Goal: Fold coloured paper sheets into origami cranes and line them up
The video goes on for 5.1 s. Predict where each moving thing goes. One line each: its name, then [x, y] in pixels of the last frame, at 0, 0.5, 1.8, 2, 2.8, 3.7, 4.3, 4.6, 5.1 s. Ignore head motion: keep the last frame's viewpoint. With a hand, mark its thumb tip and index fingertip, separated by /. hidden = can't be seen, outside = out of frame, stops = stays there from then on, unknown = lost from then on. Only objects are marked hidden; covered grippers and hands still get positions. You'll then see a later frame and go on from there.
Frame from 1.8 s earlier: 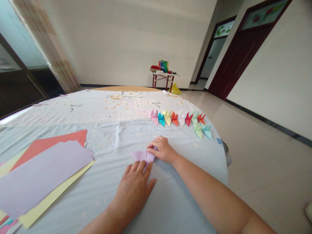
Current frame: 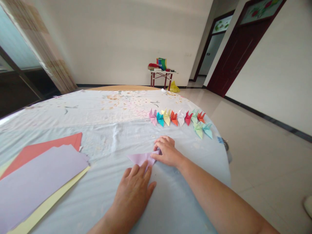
small folded lilac paper: [144, 159] [144, 158] [145, 159] [145, 160] [146, 158] [146, 160] [144, 147] [144, 148] [146, 151]
left hand: [153, 181]/[153, 168] [154, 181]/[154, 165] [152, 185]/[153, 167] [148, 188]/[151, 175] [153, 180]/[153, 168] [145, 166]/[145, 169] [145, 155]/[140, 149] stops
right hand: [151, 157]/[154, 151] [150, 160]/[156, 150] [152, 159]/[158, 151] [152, 159]/[159, 151] [158, 150]/[163, 147] [151, 162]/[152, 154] [148, 159]/[151, 156] [148, 161]/[147, 158] [148, 159]/[147, 158]

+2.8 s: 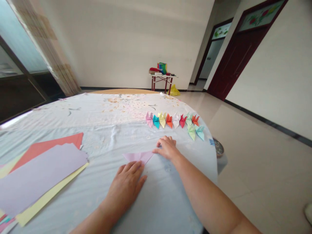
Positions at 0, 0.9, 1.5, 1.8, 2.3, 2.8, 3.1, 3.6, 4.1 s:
small folded lilac paper: [140, 157] [139, 159] [138, 147] [138, 147] [139, 150] stops
left hand: [145, 177]/[146, 167] [137, 164]/[138, 167] [138, 154]/[134, 149] stops
right hand: [152, 151]/[158, 148] [144, 161]/[146, 154] [141, 158]/[144, 155] [140, 159]/[140, 157] [141, 157]/[140, 157] [141, 159]/[140, 158] [141, 159]/[140, 157] [142, 157]/[142, 157] [143, 155]/[142, 146]

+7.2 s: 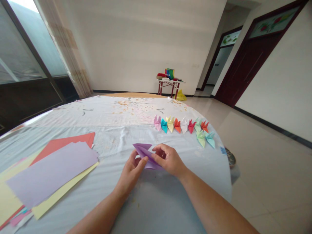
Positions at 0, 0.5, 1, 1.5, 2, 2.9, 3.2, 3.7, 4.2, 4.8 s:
small folded lilac paper: [147, 155] [151, 158] [152, 163] [156, 165] [155, 167] [155, 167] [155, 167] [151, 169] [148, 165] [148, 165]
left hand: [148, 157]/[147, 150] [152, 163]/[152, 153] [143, 165]/[150, 153] [151, 166]/[156, 163] [153, 173]/[156, 164] [155, 179]/[154, 164] [155, 179]/[154, 164] [145, 163]/[146, 156] [147, 155]/[148, 156] [146, 154]/[148, 156]
right hand: [153, 157]/[152, 152] [154, 159]/[150, 144] [157, 157]/[153, 155] [162, 165]/[153, 158] [156, 160]/[154, 158] [156, 147]/[156, 141] [157, 147]/[157, 145] [152, 160]/[154, 159] [151, 158]/[152, 156] [151, 157]/[153, 157]

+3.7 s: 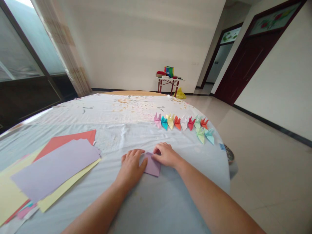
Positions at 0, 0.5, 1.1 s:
left hand: [146, 158]/[147, 152] [148, 150]/[149, 152] [147, 149]/[149, 151]

